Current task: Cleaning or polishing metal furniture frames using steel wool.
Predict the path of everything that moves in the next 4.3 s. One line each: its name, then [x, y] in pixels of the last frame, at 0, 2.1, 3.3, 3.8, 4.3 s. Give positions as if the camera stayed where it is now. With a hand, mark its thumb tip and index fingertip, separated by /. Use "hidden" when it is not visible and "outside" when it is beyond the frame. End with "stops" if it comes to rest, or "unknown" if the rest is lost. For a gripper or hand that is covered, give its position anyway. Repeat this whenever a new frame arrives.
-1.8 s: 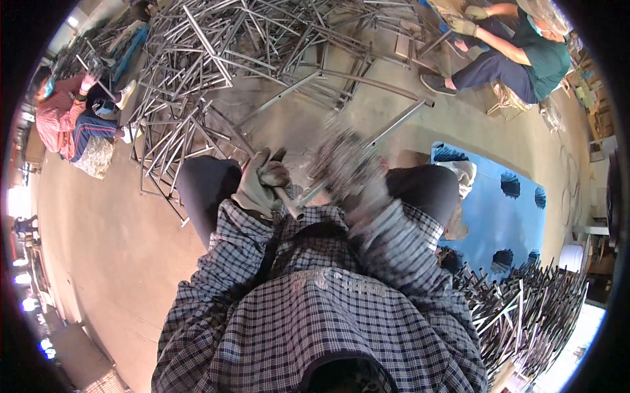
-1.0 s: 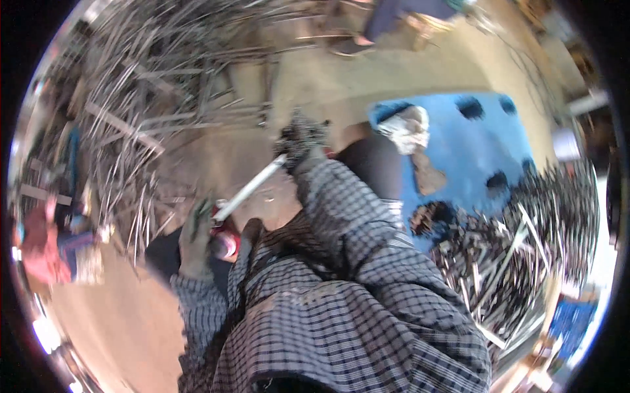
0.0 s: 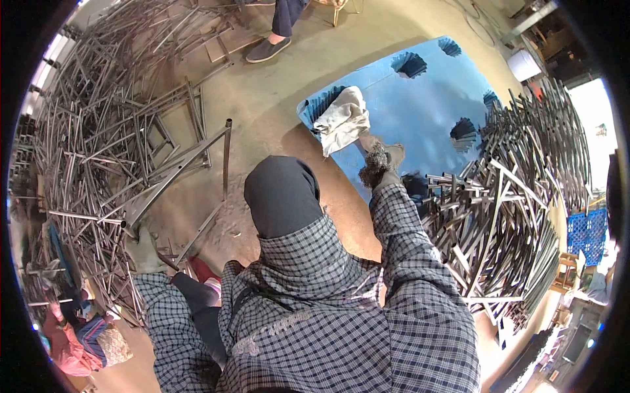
tubular metal furniture frame: [182, 192] [168, 244] [171, 236] [170, 226] [168, 242]
brownish-gray rag: [387, 152] [133, 253] [173, 234] [169, 244] [188, 198]
left hand: [141, 220]/[140, 216] [170, 249]/[167, 244] [171, 251]/[163, 239] [164, 239]/[162, 232] [149, 254]/[132, 250]
right hand: [369, 148]/[373, 145] [171, 264]/[161, 254] [176, 234]/[171, 220] [161, 242]/[161, 228] [189, 199]/[193, 186]

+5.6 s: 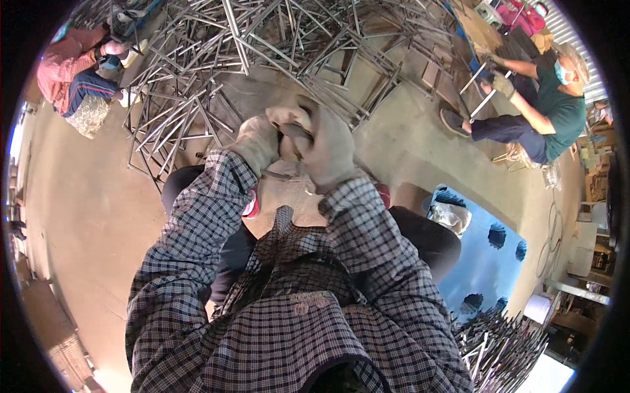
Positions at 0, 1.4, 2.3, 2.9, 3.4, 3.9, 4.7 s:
tubular metal furniture frame: [281, 157] [256, 142] [318, 156] [275, 162] [324, 152] [330, 159] [317, 147]
brownish-gray rag: [290, 130] [270, 150] [387, 152] [319, 140] [316, 143] [370, 173] [377, 153]
left hand: [304, 141]/[316, 132] [252, 132]/[254, 118] [260, 136]/[237, 115] [323, 152]/[318, 142] [292, 151]/[290, 149] [286, 145]/[288, 136] [265, 128]/[256, 108]
right hand: [294, 129]/[306, 103] [274, 162]/[276, 138] [385, 159]/[392, 149] [330, 152]/[337, 144] [321, 153]/[332, 138] [352, 174]/[355, 166] [381, 157]/[381, 149]

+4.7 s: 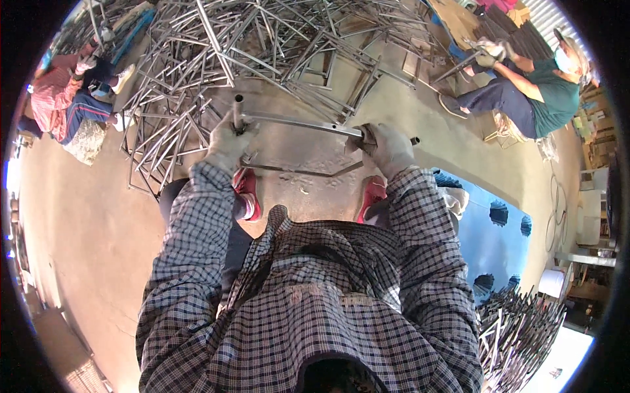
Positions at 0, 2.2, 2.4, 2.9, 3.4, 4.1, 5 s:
tubular metal furniture frame: [303, 142] [283, 168] [271, 163] [264, 172] [285, 149] [323, 37] [502, 224]
brownish-gray rag: [361, 140] [342, 190] [298, 164] [337, 186] [369, 138] [433, 174] [417, 326]
left hand: [253, 131]/[244, 114] [241, 158]/[242, 153] [249, 157]/[250, 152] [222, 161]/[220, 157] [245, 171]/[232, 153] [216, 106]/[214, 88] [518, 250]/[511, 254]
right hand: [365, 144]/[365, 137] [337, 183]/[338, 180] [302, 166]/[306, 150] [336, 191]/[337, 182] [368, 136]/[379, 139] [443, 182]/[443, 171] [443, 321]/[438, 307]

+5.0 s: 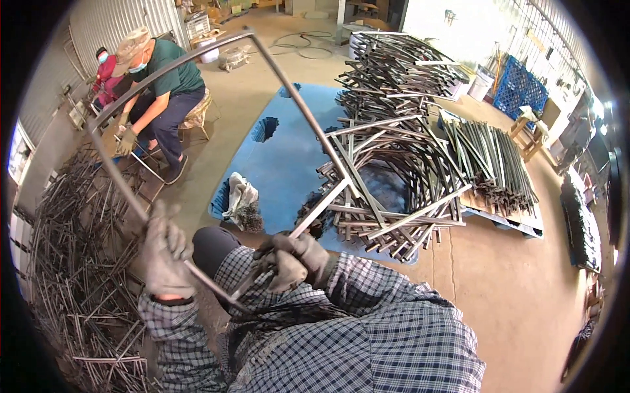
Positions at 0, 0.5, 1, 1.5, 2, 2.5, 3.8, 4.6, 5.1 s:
tubular metal furniture frame: [222, 162] [394, 164] [394, 178] stops
brownish-gray rag: [283, 269] [382, 216] [367, 198] [282, 242] [288, 247] [348, 283] [382, 277] [384, 282] [322, 248]
left hand: [156, 209]/[171, 206] [216, 220]/[215, 207] [179, 252]/[182, 246] [163, 284]/[168, 275] [179, 353]/[180, 345] [192, 347]/[194, 338] [191, 343]/[197, 342] [182, 341]/[195, 335] [137, 362]/[129, 354]
right hand: [277, 241]/[266, 246] [407, 191]/[385, 206] [391, 179]/[375, 178] [290, 209]/[276, 213] [286, 217]/[273, 224] [340, 279]/[344, 276] [370, 270]/[371, 270] [404, 263]/[406, 257] [334, 254]/[332, 243]

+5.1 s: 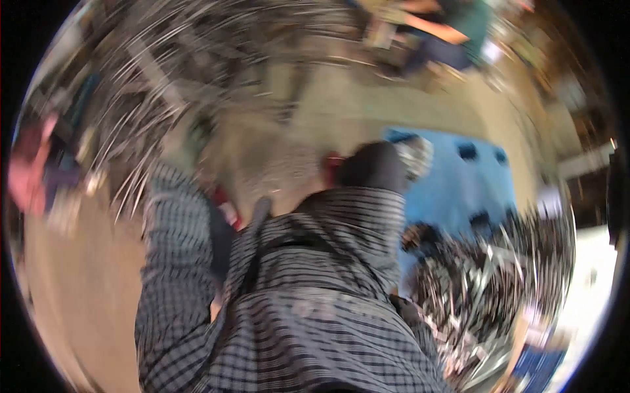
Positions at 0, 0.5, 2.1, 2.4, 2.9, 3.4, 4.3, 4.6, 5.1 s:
brownish-gray rag: [426, 280] [454, 194] [343, 168] [336, 166] [334, 131] [349, 124] [322, 111] [328, 104] [332, 107]
tubular metal furniture frame: hidden [164, 211] [159, 217] [128, 209] [143, 132] [275, 112] [255, 93] [264, 91] [270, 88]
left hand: [192, 121]/[196, 107] [190, 233]/[185, 234] [191, 220]/[192, 221] [135, 211]/[133, 214] [79, 149]/[80, 148] [196, 84]/[201, 88] [199, 114]/[202, 118] [210, 122]/[206, 118] [214, 123]/[214, 115]
right hand: [416, 288]/[422, 280] [457, 176]/[460, 165] [339, 162]/[343, 152] [334, 145]/[335, 138] [335, 114]/[333, 100] [340, 112]/[339, 100] [326, 91]/[327, 82] [337, 80]/[339, 74] [341, 82]/[344, 78]

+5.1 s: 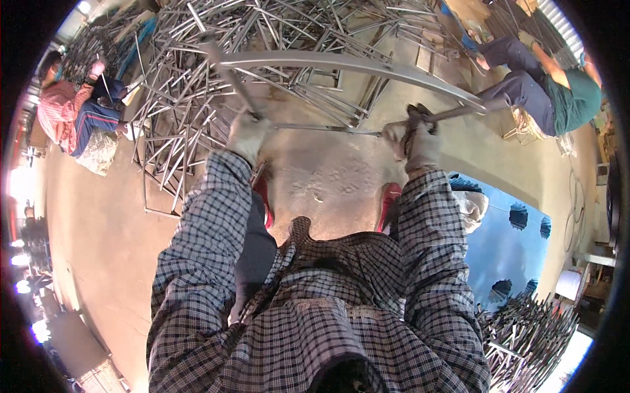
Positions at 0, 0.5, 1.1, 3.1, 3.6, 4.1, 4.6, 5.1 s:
brownish-gray rag: [397, 137] [382, 137] [395, 136] [389, 134] [397, 133] [378, 142] [385, 139] [401, 136]
tubular metal furniture frame: [330, 95] [309, 89] [329, 89] [320, 92] [329, 95] [304, 104] [309, 98] [333, 112]
left hand: [259, 123]/[260, 113] [255, 120]/[252, 111] [267, 122]/[262, 111] [256, 121]/[250, 109] [266, 120]/[262, 109] [250, 119]/[248, 117] [248, 115]/[247, 110] [267, 125]/[263, 118]
right hand: [414, 112]/[418, 105] [400, 116]/[403, 106] [406, 114]/[413, 105] [403, 111]/[406, 100] [405, 111]/[407, 101] [393, 117]/[393, 104] [398, 115]/[397, 105] [413, 114]/[414, 104]

